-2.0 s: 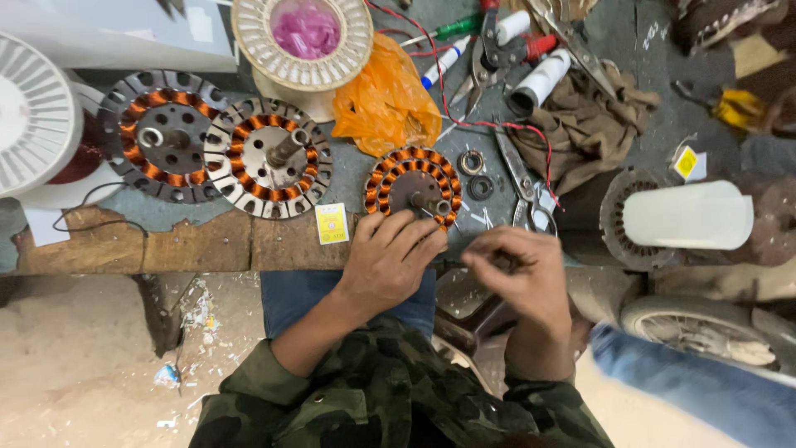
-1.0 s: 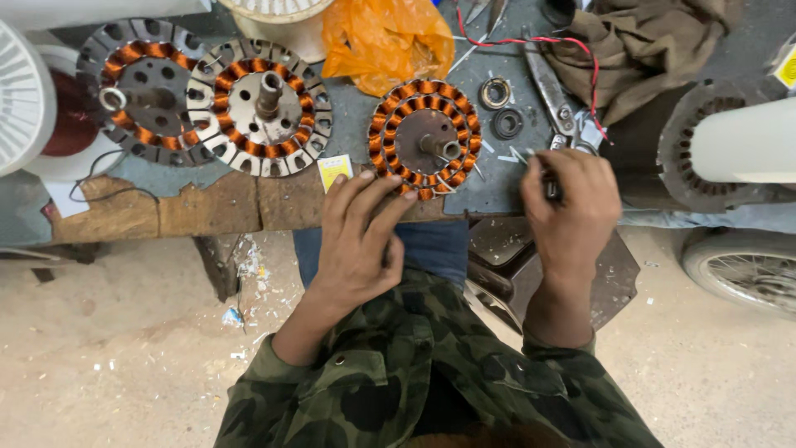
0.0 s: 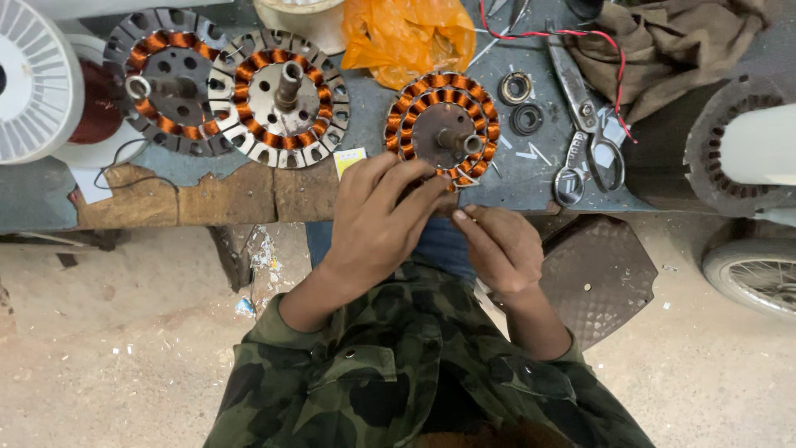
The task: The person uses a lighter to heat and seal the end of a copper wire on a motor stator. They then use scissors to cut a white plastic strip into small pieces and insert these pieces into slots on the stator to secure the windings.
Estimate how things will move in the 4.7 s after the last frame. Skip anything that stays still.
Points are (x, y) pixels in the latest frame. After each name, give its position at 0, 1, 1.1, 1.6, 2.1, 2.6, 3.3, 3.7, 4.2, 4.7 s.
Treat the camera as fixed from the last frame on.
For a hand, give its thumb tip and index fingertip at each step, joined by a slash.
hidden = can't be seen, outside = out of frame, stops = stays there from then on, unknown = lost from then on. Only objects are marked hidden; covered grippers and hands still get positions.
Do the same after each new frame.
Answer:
thin white insulating sleeve: (465, 214) (467, 219) (468, 218) (500, 233) (574, 237) (530, 250) (523, 253) (534, 249) (535, 245) (528, 251)
left hand: (436, 204)/(438, 180) (347, 210)/(354, 199) (325, 217)/(328, 204) (472, 242)/(489, 221) (507, 250)/(510, 233) (507, 254)/(513, 241) (506, 258)/(507, 222) (502, 254)/(501, 238) (504, 258)/(502, 245) (493, 251)/(495, 215)
right hand: (465, 212)/(462, 213) (455, 219)/(467, 215) (457, 219)/(469, 215) (494, 235)/(506, 233) (583, 244)/(589, 235) (538, 253)/(557, 233) (532, 252)/(549, 243) (542, 245)/(561, 237) (543, 247)/(559, 225) (536, 250)/(561, 231)

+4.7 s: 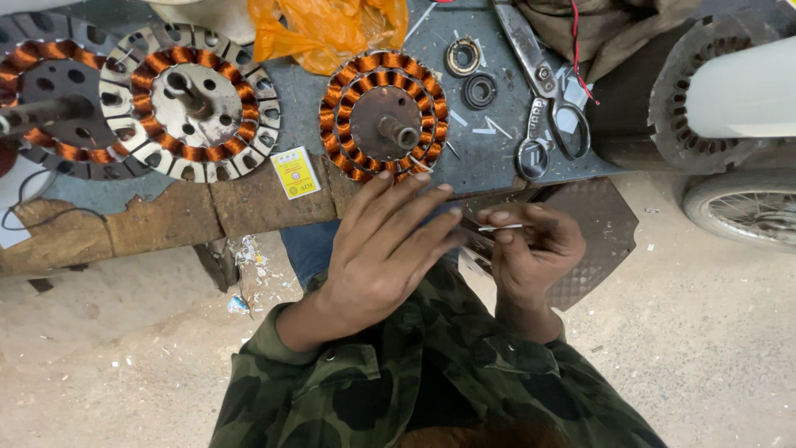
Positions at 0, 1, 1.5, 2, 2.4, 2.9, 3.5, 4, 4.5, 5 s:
thin white insulating sleeve: (500, 228) (445, 222) (421, 179) (413, 173) (406, 181) (421, 176) (428, 173) stops
left hand: (457, 241)/(452, 205) (444, 248)/(458, 229) (429, 266)/(444, 243) (442, 266)/(453, 242) (433, 256)/(445, 244) (410, 199)/(423, 180) (424, 181)/(428, 168) stops
right hand: (505, 230)/(528, 207) (463, 245)/(474, 246) (450, 195)/(456, 182) (424, 174)/(429, 166) (447, 242)/(452, 229) (456, 212)/(461, 208) (448, 199)/(460, 190) (438, 201)/(452, 188) (437, 198)/(450, 189) (435, 192)/(446, 178)

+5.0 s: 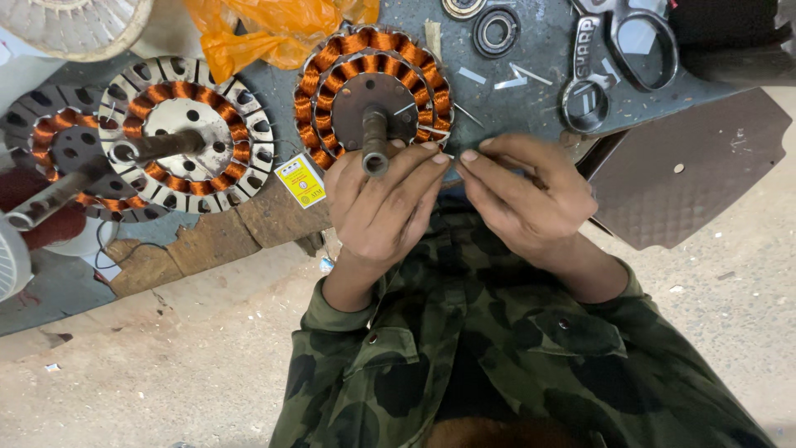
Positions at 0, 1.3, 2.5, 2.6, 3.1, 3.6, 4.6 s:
left hand: (443, 162)/(438, 153) (443, 164)/(442, 149) (436, 171)/(448, 145) (437, 168)/(447, 145) (430, 157)/(432, 141) (415, 145)/(417, 138) (442, 158)/(444, 142)
right hand: (465, 164)/(471, 151) (470, 156)/(471, 141) (470, 170)/(476, 154) (475, 162)/(483, 147) (452, 177)/(469, 160) (446, 183)/(456, 164) (528, 131)/(540, 112)

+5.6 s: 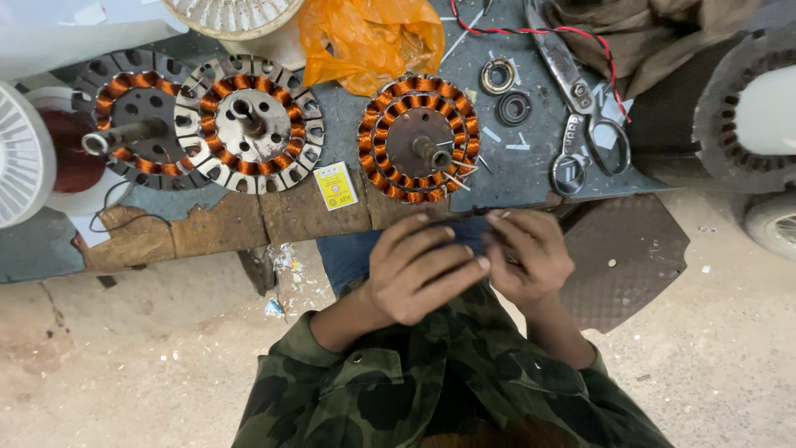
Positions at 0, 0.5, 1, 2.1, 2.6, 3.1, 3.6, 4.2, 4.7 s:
thin white insulating sleeve: (500, 217) (507, 245) (555, 247) (532, 256) (515, 254) (493, 250) (448, 214) (448, 205) (452, 204)
left hand: (462, 271)/(481, 260) (482, 257)/(488, 238) (511, 254)/(512, 243) (509, 262)/(510, 234) (479, 250)/(488, 227) (466, 256)/(482, 237) (455, 276)/(473, 265) (474, 287)/(487, 270) (458, 257)/(461, 246)
right hand: (493, 230)/(498, 217) (511, 250)/(514, 250) (554, 254)/(582, 236) (534, 260)/(552, 250) (511, 253)/(545, 234) (509, 264)/(514, 260) (486, 266)/(489, 256) (452, 211)/(464, 201) (484, 261)/(490, 251)

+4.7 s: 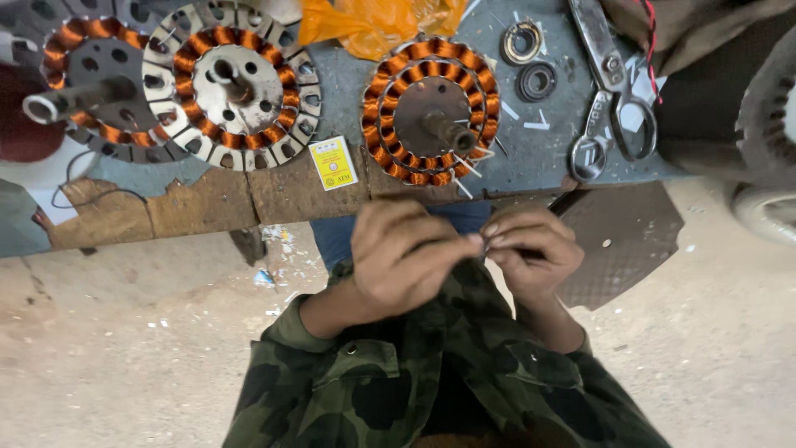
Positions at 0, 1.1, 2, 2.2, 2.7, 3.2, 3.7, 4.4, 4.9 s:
thin white insulating sleeve: (463, 188) (477, 180) stops
left hand: (465, 244)/(472, 234) (459, 186)/(468, 176) (467, 192)/(473, 179) (468, 193)/(475, 177) (471, 196)/(476, 177) (470, 192)/(477, 177) (470, 187)/(478, 174) (469, 190)/(476, 179) (468, 191)/(472, 178)
right hand: (490, 247)/(496, 236) (487, 201)/(509, 198) (479, 204)/(503, 197) (477, 200)/(500, 191) (471, 210)/(509, 170) (481, 208)/(497, 174) (485, 210)/(508, 182) (508, 204)/(525, 202) (481, 208)/(506, 206)

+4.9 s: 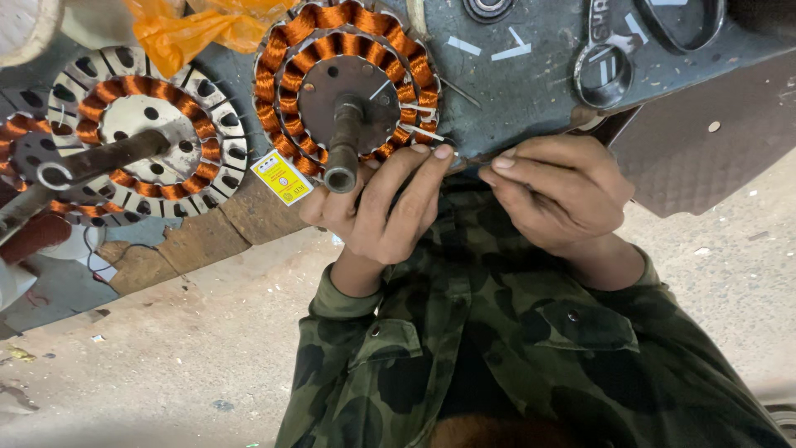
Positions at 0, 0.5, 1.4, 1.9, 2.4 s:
right hand: (479, 168)/(505, 163) (477, 170)/(502, 161) (467, 169)/(489, 156) (460, 161)/(477, 142) (467, 182)/(475, 126)

